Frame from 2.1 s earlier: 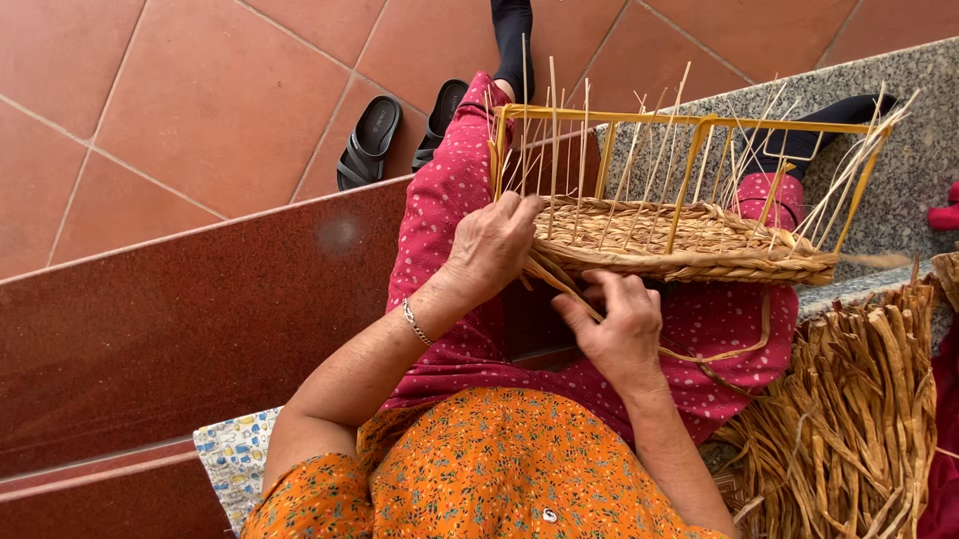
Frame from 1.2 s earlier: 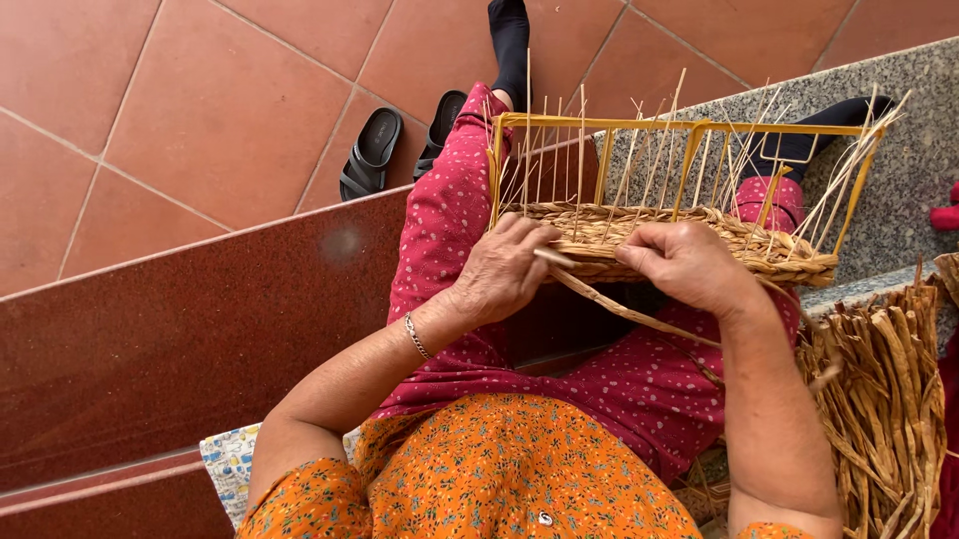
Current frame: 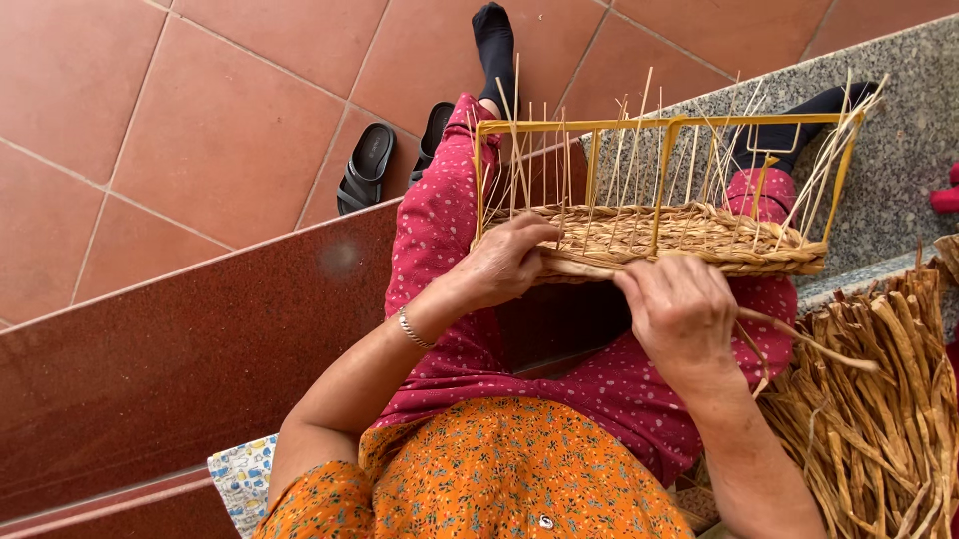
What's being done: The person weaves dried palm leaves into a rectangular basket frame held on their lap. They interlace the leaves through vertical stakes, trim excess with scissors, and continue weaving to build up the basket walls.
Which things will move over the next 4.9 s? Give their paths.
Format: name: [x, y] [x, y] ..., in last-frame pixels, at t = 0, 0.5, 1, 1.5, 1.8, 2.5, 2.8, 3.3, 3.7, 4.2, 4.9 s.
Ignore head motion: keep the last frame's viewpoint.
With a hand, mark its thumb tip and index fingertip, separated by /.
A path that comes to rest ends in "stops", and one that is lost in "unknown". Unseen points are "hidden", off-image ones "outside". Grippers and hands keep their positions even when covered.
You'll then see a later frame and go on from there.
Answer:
woven basket with yellow wire frame: [656, 210] [656, 211] [664, 205] [663, 217] [633, 212] [624, 201] [663, 205] [672, 208] [667, 208] [656, 208] [652, 211]
dried palm leaf strand: hidden hidden hidden hidden hidden [840, 412] [812, 334] [744, 290] [726, 290] [716, 275] [664, 301]
left hand: [537, 253]/[557, 232] [551, 254]/[562, 230] [549, 254]/[543, 247] [548, 250]/[546, 246] [530, 248]/[523, 240] [518, 252]/[511, 244] [551, 255]/[551, 245] [551, 281]/[561, 271] [556, 256]/[557, 248] [556, 247]/[571, 236] [587, 266]/[576, 250]
right hand: [616, 276]/[629, 269] [617, 255]/[629, 251] [595, 263]/[616, 271] [602, 286]/[616, 279] [595, 342]/[621, 360] [816, 385]/[819, 381] [795, 324]/[805, 317] [578, 267]/[592, 263] [573, 258]/[590, 254] [594, 305]/[605, 294] [616, 260]/[619, 258]

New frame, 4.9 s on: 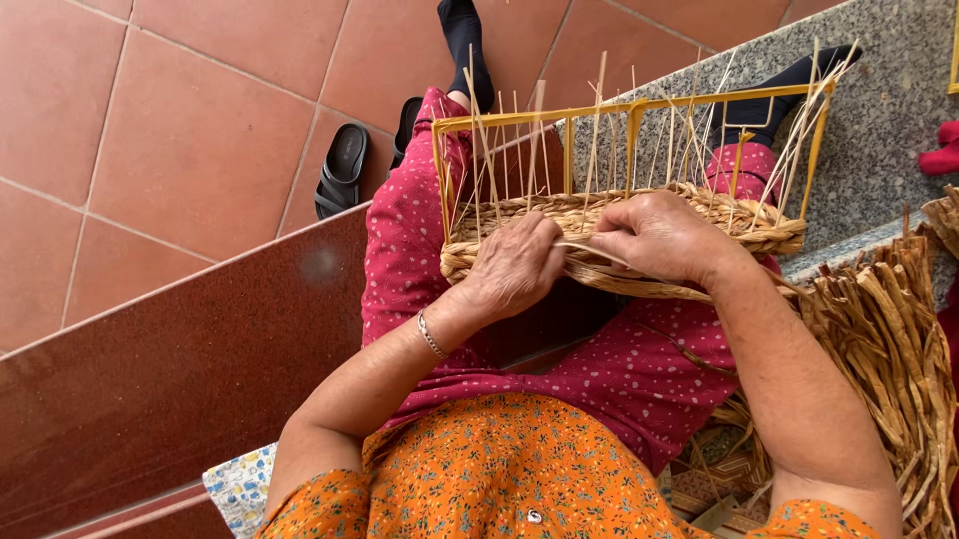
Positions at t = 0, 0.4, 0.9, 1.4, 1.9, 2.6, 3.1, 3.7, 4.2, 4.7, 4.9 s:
woven basket with yellow wire frame: [626, 192] [635, 195] [624, 181] [625, 179] [649, 180] [637, 183] [633, 183] [629, 188] stops
dried palm leaf strand: [644, 281] [702, 296] [628, 295] [674, 290] [695, 288] [703, 292] [720, 293] hidden hidden hidden hidden
dried palm leaf strand: hidden hidden hidden [899, 297] [871, 264] [746, 288] [736, 284] [638, 287] [675, 352] [655, 347] [647, 342]
left hand: [566, 252]/[554, 237] [554, 272]/[554, 262] [556, 228]/[554, 213] [544, 251]/[551, 234] [554, 251]/[563, 238] [552, 251]/[553, 248] [555, 217]/[555, 180] [556, 253]/[586, 217] [587, 240]/[579, 227] [557, 264]/[559, 257] [556, 229]/[550, 234]
right hand: [593, 244]/[597, 242] [578, 237]/[610, 238] [683, 281]/[693, 295] [867, 266]/[875, 269] [842, 258]/[841, 261] [571, 240]/[586, 239] [596, 269]/[614, 249] [629, 249]/[627, 238] [627, 229]/[626, 221] [590, 233]/[613, 231] [597, 252]/[620, 251]

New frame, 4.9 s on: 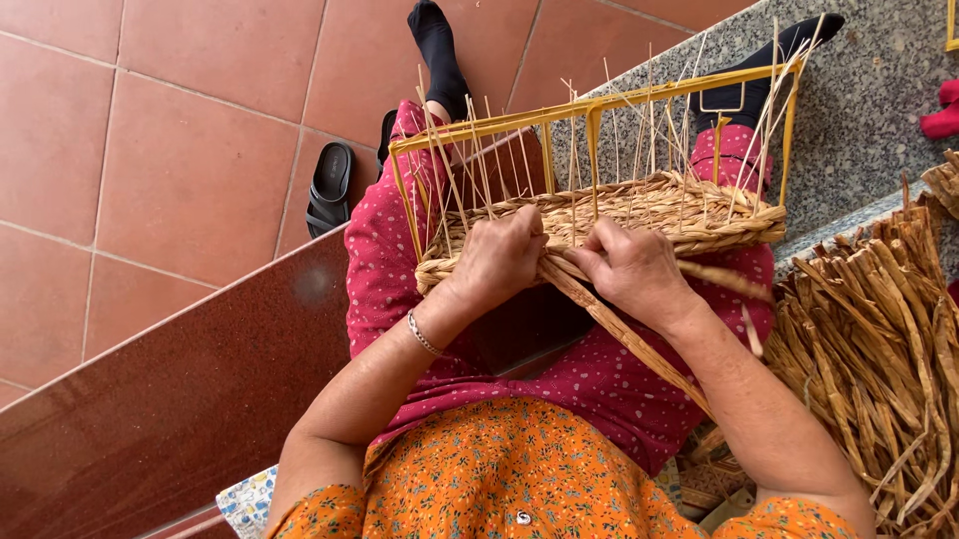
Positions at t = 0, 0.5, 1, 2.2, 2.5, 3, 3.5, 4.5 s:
woven basket with yellow wire frame: [596, 189] [595, 189] [595, 191] [587, 190] [588, 193] stops
dried palm leaf strand: [632, 341] [595, 298] [753, 290] hidden hidden hidden hidden hidden
left hand: [532, 235]/[526, 240] [541, 233]/[544, 238] [553, 257]/[575, 234] [553, 240]/[545, 237] [562, 217]/[555, 207] [572, 239]/[589, 216] [577, 232]/[568, 237] [467, 237]/[454, 206]
right hand: [573, 255]/[596, 253] [590, 315]/[613, 289] [612, 279]/[625, 273] [578, 245]/[608, 241] [599, 249]/[620, 243] [618, 289]/[624, 267] [658, 208]/[657, 201] [602, 191]/[599, 199]

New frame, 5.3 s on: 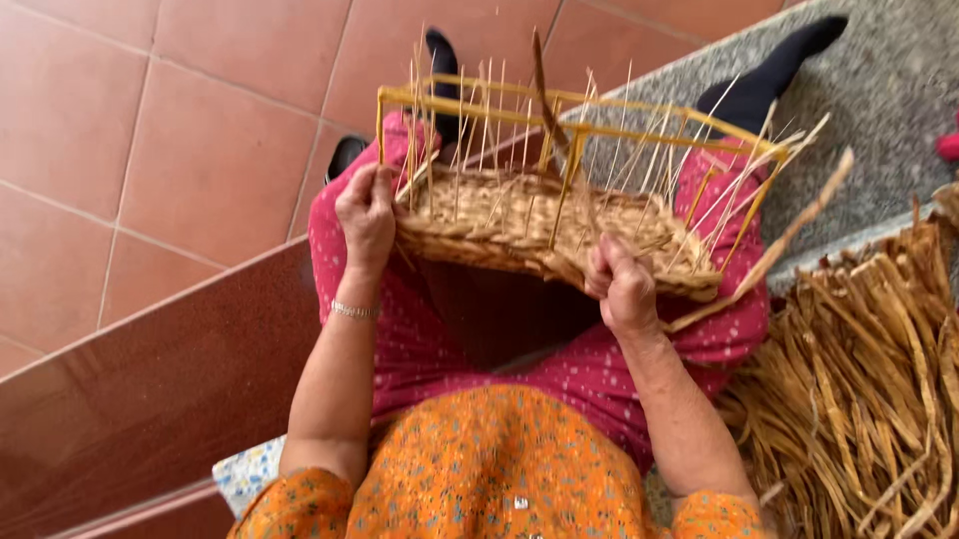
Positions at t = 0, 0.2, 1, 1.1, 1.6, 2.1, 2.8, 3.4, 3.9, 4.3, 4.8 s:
woven basket with yellow wire frame: [557, 195] [563, 195] [563, 189] [559, 185] [566, 194] [564, 192] [564, 194] [563, 197] [558, 195] [564, 196] [534, 204]
left hand: [385, 174]/[396, 174] [387, 168]/[397, 172] [575, 218]/[580, 211] [568, 217]/[568, 216] [568, 257]/[589, 238] [594, 246]/[595, 227] [586, 223]/[577, 216] [586, 246]/[605, 230] [613, 277]/[602, 256] [592, 262]/[609, 251] [582, 236]/[579, 231]
right hand: [611, 235]/[603, 270] [617, 253]/[616, 290] [673, 303]/[707, 284] [621, 313]/[651, 299] [676, 243]/[679, 239] [677, 261]/[680, 240] [612, 272]/[636, 261] [637, 298]/[641, 283] [649, 270]/[653, 267] [621, 253]/[654, 253] [641, 315]/[655, 325]

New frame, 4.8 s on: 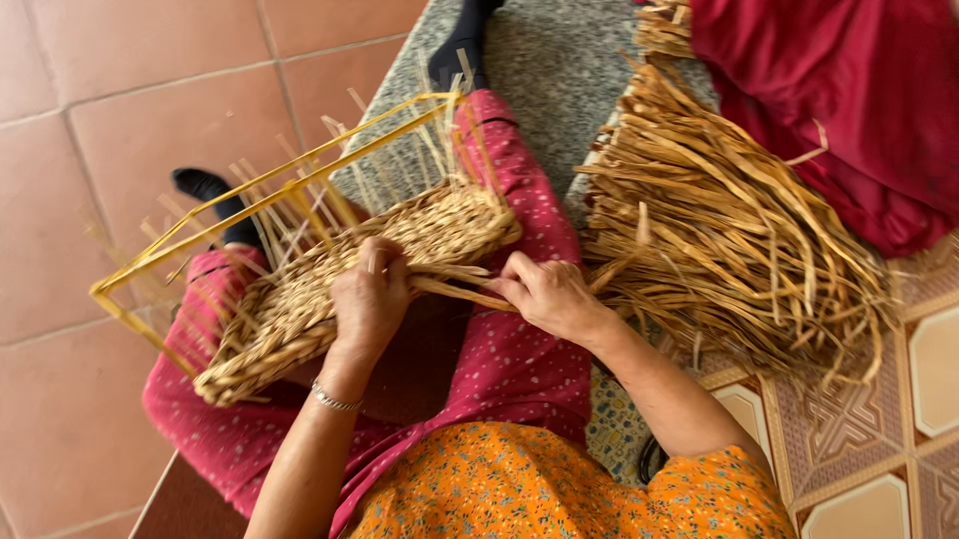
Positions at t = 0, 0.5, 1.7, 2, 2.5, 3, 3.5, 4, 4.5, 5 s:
woven basket with yellow wire frame: [337, 258] [342, 258] [354, 227] stops
dried palm leaf strand: hidden [638, 183] [583, 221] [595, 222] [600, 248] [602, 187] [614, 192] [589, 205] [599, 248] [622, 218]
left hand: [401, 254]/[394, 252] [402, 259]/[394, 241] [419, 239]/[402, 217] [421, 247]/[419, 228] [440, 243]/[442, 228] [467, 273]/[448, 267] [454, 261]/[443, 234] [442, 250]/[434, 244] [455, 240]/[450, 222] [461, 248]/[461, 228]
right hand: [496, 284]/[514, 284] [605, 172]/[604, 170] [450, 238]/[438, 234] [466, 207]/[468, 185] [487, 274]/[487, 255] [470, 209]/[481, 210] [490, 224]/[499, 227] [471, 231]/[487, 226] [488, 253]/[495, 245] [506, 243]/[508, 232]

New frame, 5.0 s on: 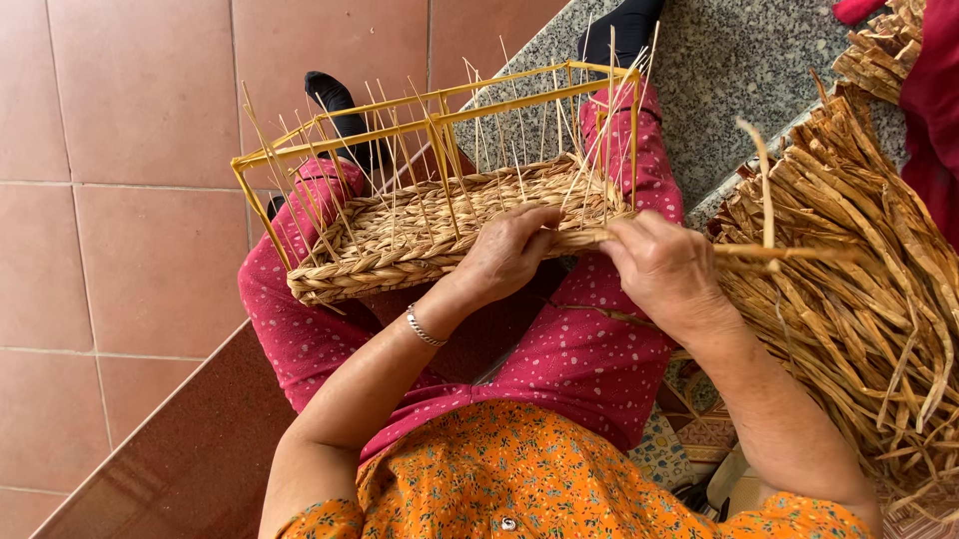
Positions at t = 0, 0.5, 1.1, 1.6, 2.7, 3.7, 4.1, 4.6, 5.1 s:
dried palm leaf strand: [742, 252] [761, 154] [743, 195] [750, 214] hidden hidden hidden hidden hidden
left hand: [553, 236]/[557, 215] [572, 264]/[548, 247] [548, 236]/[567, 179] [545, 256]/[558, 239] [560, 199]/[552, 196] [568, 241]/[582, 209] [584, 209]/[570, 210] [570, 243]/[566, 234] [576, 202]/[577, 163]
right hand: [601, 244]/[607, 232] [581, 222]/[579, 222] [601, 207]/[603, 206] [577, 224]/[588, 227] [617, 250]/[627, 255] [625, 201]/[635, 197] [645, 213]/[653, 213] [590, 217]/[623, 212] [728, 289]/[740, 283]

